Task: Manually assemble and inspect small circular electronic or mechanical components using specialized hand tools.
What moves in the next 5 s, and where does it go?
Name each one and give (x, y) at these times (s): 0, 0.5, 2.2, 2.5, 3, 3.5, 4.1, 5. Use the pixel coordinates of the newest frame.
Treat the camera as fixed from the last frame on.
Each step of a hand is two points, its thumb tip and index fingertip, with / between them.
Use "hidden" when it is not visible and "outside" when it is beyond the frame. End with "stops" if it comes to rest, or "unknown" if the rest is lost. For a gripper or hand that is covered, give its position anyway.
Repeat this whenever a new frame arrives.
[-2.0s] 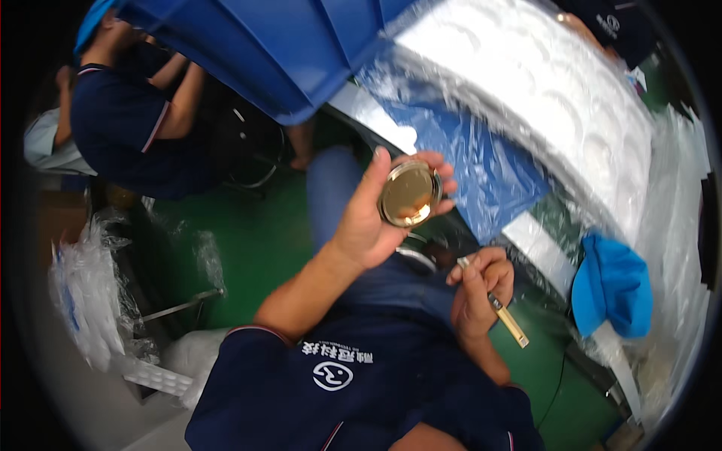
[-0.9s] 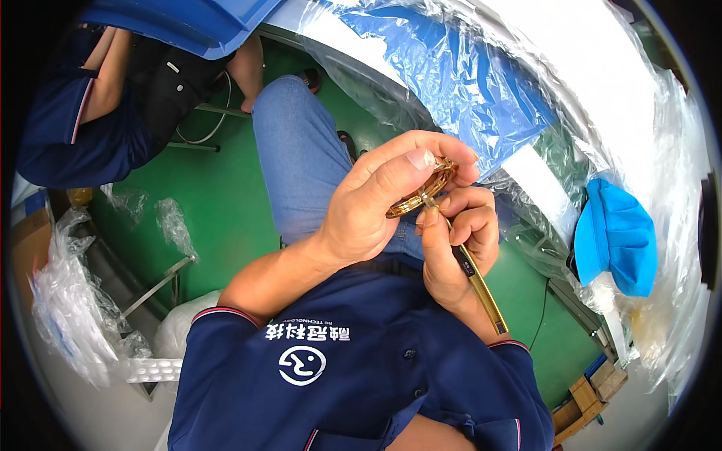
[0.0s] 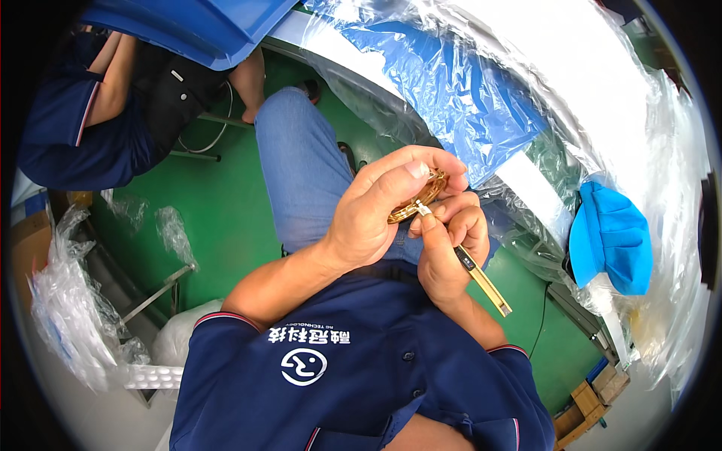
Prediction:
round gold compact case: (420, 197) (421, 198) (401, 172) (373, 147) (386, 167) (403, 188) (409, 174) (377, 82)
gold utility knife: (466, 260) (461, 264) (482, 250) (480, 252) (485, 260) (474, 260) (468, 262) (471, 251)
left hand: (410, 162)/(453, 170) (414, 166)/(455, 171) (381, 128)/(431, 122) (330, 102)/(405, 99) (346, 127)/(421, 117) (366, 146)/(430, 154) (384, 140)/(434, 135) (406, 106)/(427, 60)
right hand: (425, 220)/(447, 238) (423, 217)/(446, 235) (438, 215)/(465, 229) (435, 215)/(463, 231) (440, 222)/(467, 239) (431, 218)/(457, 236) (418, 228)/(445, 241) (424, 222)/(449, 233)

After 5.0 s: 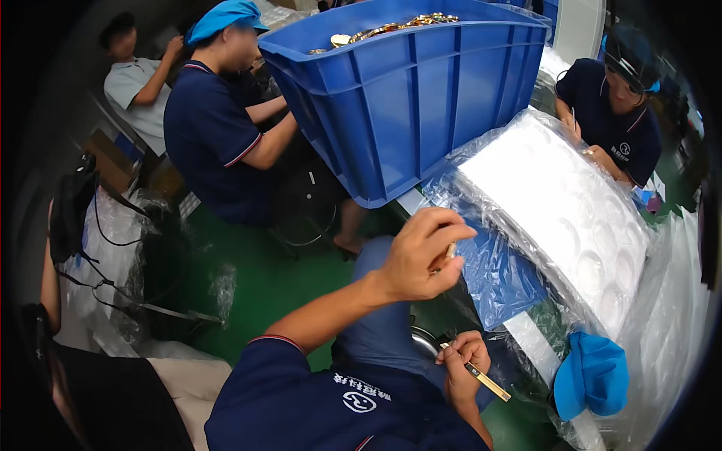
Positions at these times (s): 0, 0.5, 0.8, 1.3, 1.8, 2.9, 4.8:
round gold compact case: (448, 253) (390, 258) (405, 277) (378, 21) hidden hidden hidden
gold utility knife: (475, 372) (476, 370) (478, 368) (470, 362) (457, 361) (459, 370) (482, 393)
empty white foam tray: (558, 214) (558, 214) (558, 214) (558, 214) (558, 214) (573, 213) hidden
left hand: (458, 268)/(473, 246) (401, 273)/(402, 255) (409, 274)/(420, 259) (389, 0)/outside (378, 41)/(375, 37) (529, 222)/(550, 220) unknown
right hand: (448, 347)/(463, 357) (447, 346)/(461, 356) (448, 343)/(462, 352) (439, 340)/(453, 349) (426, 339)/(441, 350) (429, 348)/(445, 358) (465, 366)/(473, 381)

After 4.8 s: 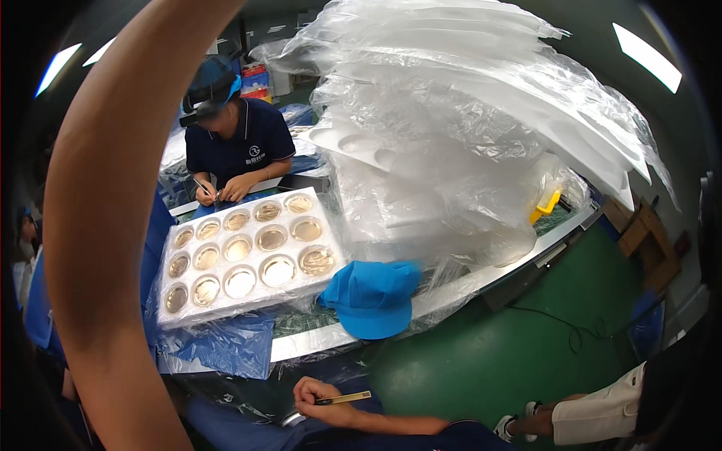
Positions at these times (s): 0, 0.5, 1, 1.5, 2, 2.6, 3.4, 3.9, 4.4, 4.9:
gold utility knife: (333, 399) (352, 397) (348, 403) (348, 406) (322, 409) (313, 411) (314, 404) (321, 399) (314, 399) (308, 404)
clear plastic cover sheet: (243, 253) (243, 253) (243, 253) (243, 253) (243, 253) (236, 254) (204, 205) (217, 188) (209, 196) (212, 210)
left hand: outside (448, 8)/outside unknown
right hand: (298, 406)/(315, 404) (316, 402)/(332, 402) (312, 406)/(329, 405) (310, 413)/(325, 409) (289, 419)/(303, 414) (282, 421)/(295, 417) (283, 414)/(296, 409) (291, 406)/(303, 402) (284, 409)/(296, 404) (279, 415)/(290, 411)

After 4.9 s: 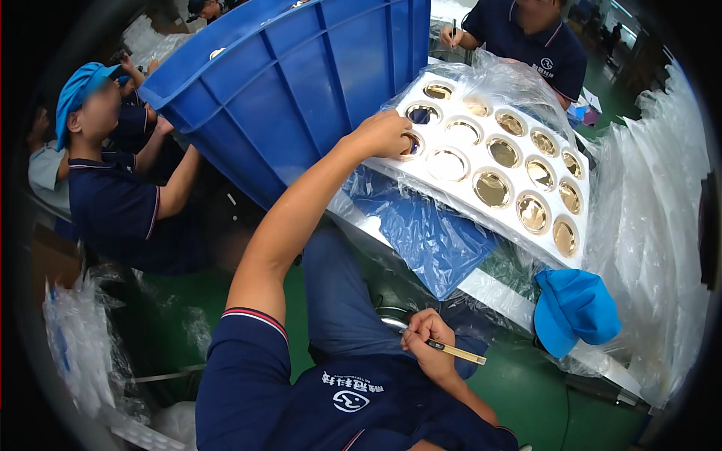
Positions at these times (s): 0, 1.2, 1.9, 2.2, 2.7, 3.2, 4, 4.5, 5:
round gold compact case: (408, 143) (402, 166) (362, 243) (355, 259) (379, 283) (396, 295) (390, 301) (395, 306) (399, 306)
gold utility knife: (444, 347) (438, 345) (439, 340) (444, 344) (454, 344) (455, 336) (447, 341) (436, 347) (437, 348)
left hand: (400, 133)/(404, 134) (423, 169)/(409, 142) (349, 219)/(378, 212) (329, 239)/(373, 220) (360, 255)/(404, 254) (378, 268)/(416, 267) (383, 273)/(415, 273) (390, 282)/(421, 279) (395, 286)/(425, 282)
right hand: (407, 332)/(424, 339) (400, 333)/(417, 338) (401, 334)/(416, 336) (405, 335)/(424, 338) (419, 329)/(439, 335) (426, 311)/(443, 319) (417, 317)/(435, 321) (409, 321)/(425, 330) (409, 322)/(425, 331)

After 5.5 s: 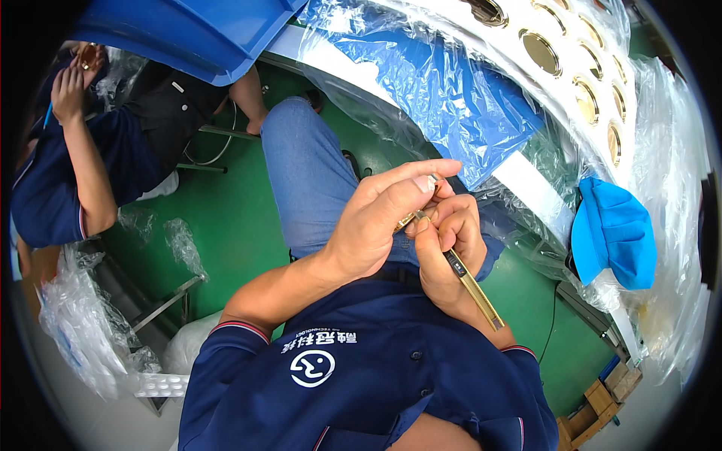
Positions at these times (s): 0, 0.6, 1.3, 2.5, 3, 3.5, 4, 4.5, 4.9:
round gold compact case: (416, 205) (419, 205) (422, 200) (431, 195) (431, 198) (421, 198) (419, 195) (429, 197) (434, 197)
gold utility knife: (459, 267) (466, 264) (469, 264) (462, 270) (458, 269) (476, 259) (467, 262) (462, 266) (460, 269)
left hand: (418, 180)/(451, 169) (422, 179)/(454, 171) (421, 181)/(455, 169) (419, 185)/(459, 171) (411, 188)/(460, 179) (404, 180)/(459, 164) (400, 167)/(456, 155) (408, 177)/(459, 179) (412, 189)/(462, 185)
right hand: (419, 222)/(442, 240) (428, 220)/(450, 243) (427, 222)/(450, 242) (424, 223)/(444, 244) (419, 226)/(444, 248) (435, 223)/(459, 241) (429, 225)/(454, 239) (423, 224)/(447, 241) (423, 222)/(444, 243)

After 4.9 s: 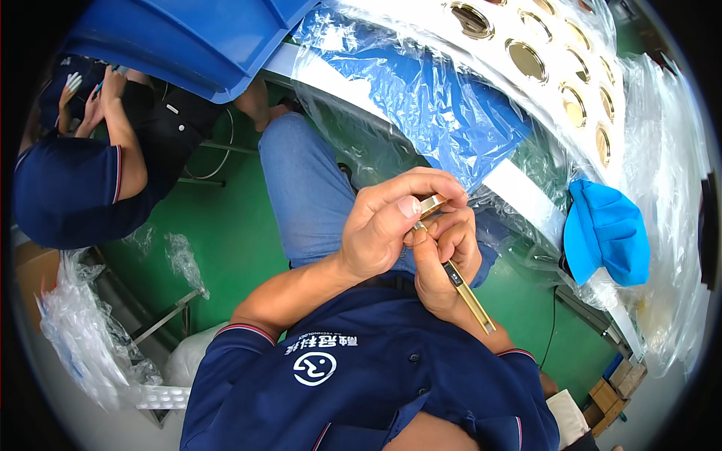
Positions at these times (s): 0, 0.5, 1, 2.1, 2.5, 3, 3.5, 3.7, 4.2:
gold utility knife: (455, 275) (458, 270) (456, 273) (464, 265) (473, 267) (461, 274) (460, 273) (458, 273) (463, 268)
left hand: (405, 200)/(452, 194) (398, 198)/(449, 192) (402, 200)/(451, 192) (397, 199)/(445, 189) (397, 187)/(447, 164) (406, 195)/(451, 190) (409, 200)/(453, 192) stops
right hand: (418, 231)/(438, 251) (419, 232)/(440, 250) (421, 231)/(439, 251) (425, 229)/(446, 246) (438, 229)/(461, 245) (427, 233)/(450, 247) stops

